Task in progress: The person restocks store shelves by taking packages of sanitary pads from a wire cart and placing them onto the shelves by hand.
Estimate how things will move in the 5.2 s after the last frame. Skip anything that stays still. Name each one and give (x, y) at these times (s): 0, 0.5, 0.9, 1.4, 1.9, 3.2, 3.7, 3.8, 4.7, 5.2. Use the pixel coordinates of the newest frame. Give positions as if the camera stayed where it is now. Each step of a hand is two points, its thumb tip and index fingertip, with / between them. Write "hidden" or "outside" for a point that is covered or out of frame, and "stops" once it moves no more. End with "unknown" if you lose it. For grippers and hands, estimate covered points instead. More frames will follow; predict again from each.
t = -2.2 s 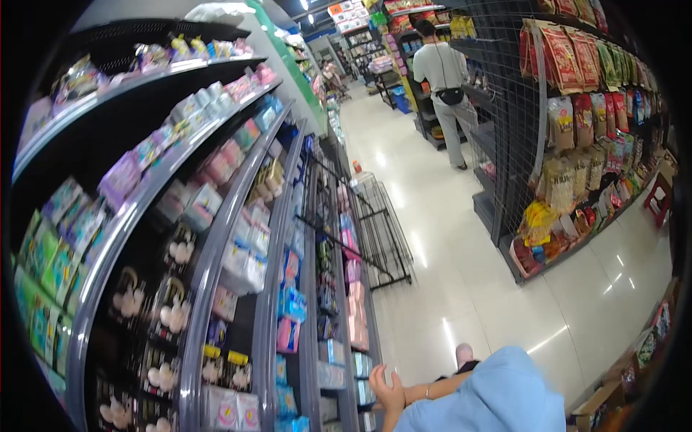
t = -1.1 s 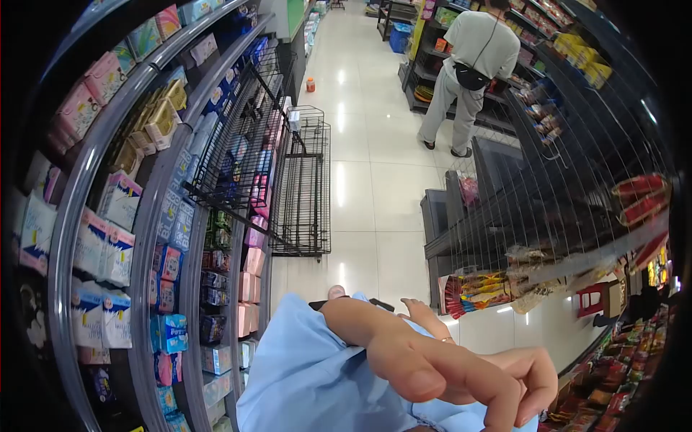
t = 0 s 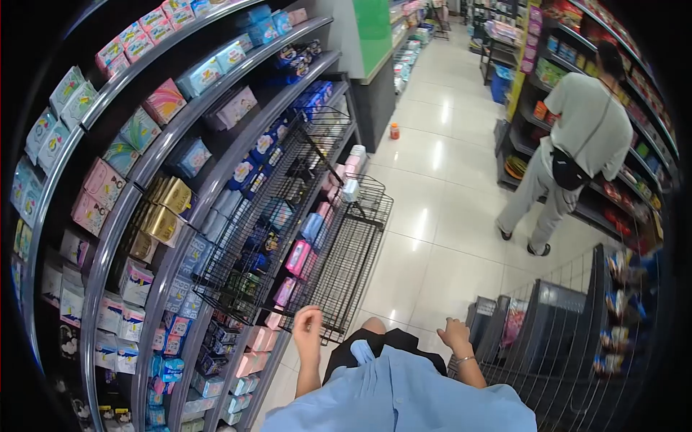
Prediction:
white and yellow ABC sanitary pad pack: (350, 190) (350, 190) (350, 190) (350, 190) (350, 187) (344, 226) (382, 390) (383, 415) outside outside
left hand: (321, 314)/(321, 313) (270, 242)/(261, 241) (270, 245)/(267, 243) (265, 236)/(260, 236) (288, 197)/(282, 199) (332, 290)/(327, 301) (398, 377)/(404, 417) (390, 397)/outside outside outside
right hand: (436, 331)/(447, 323) (390, 258)/(395, 245) (375, 233)/(376, 219) (351, 208)/(348, 197) (350, 198)/(350, 189) (348, 232)/(329, 218) (365, 384)/(371, 387) (360, 410)/(376, 411) outside outside

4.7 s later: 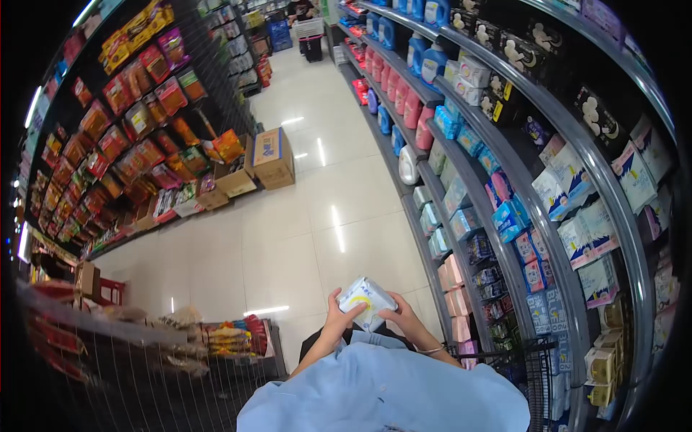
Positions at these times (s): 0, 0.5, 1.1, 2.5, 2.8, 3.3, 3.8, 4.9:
white and yellow ABC sanitary pad pack: (367, 303) (394, 210) (407, 98) (454, 62) (455, 64) (459, 71) stops
left hand: (365, 305)/(344, 291) (384, 208)/(378, 203) (397, 103)/(394, 97) (450, 60)/(454, 59) (449, 63)/(454, 61) (446, 66)/(453, 68) (448, 62)/(453, 70) (454, 68)/(462, 64)
right hand: (380, 311)/(380, 294) (406, 211)/(418, 205) (408, 108)/(426, 100) (446, 65)/(460, 60) (445, 66)/(457, 59) (415, 89)/(426, 86) (398, 104)/(408, 104) (441, 71)/(454, 66)

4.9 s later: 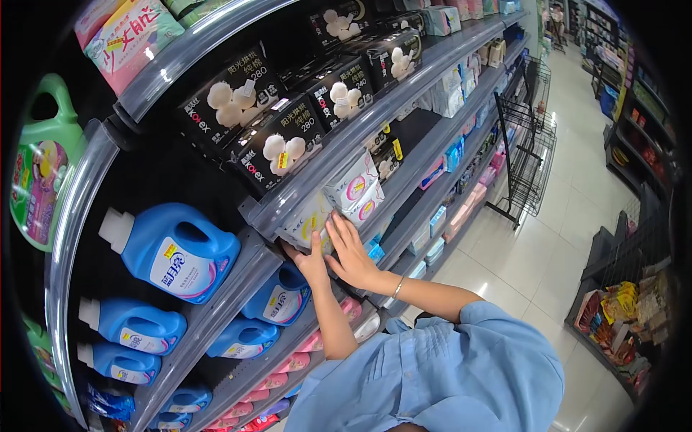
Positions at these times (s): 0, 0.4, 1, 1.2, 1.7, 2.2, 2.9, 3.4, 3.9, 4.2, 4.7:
left hand: (315, 233)/(283, 231) (311, 236)/(280, 232) (468, 278)/(459, 262) (506, 280)/(507, 266) (561, 285)/(565, 276) (553, 208)/(553, 193) (590, 144)/(588, 135) unknown
right hand: (329, 258)/(329, 222) (327, 264)/(328, 230) (519, 339)/(520, 336) (537, 365)/(538, 364) (535, 345)/(535, 346) (563, 296)/(564, 299) (601, 241)/(600, 243) unknown

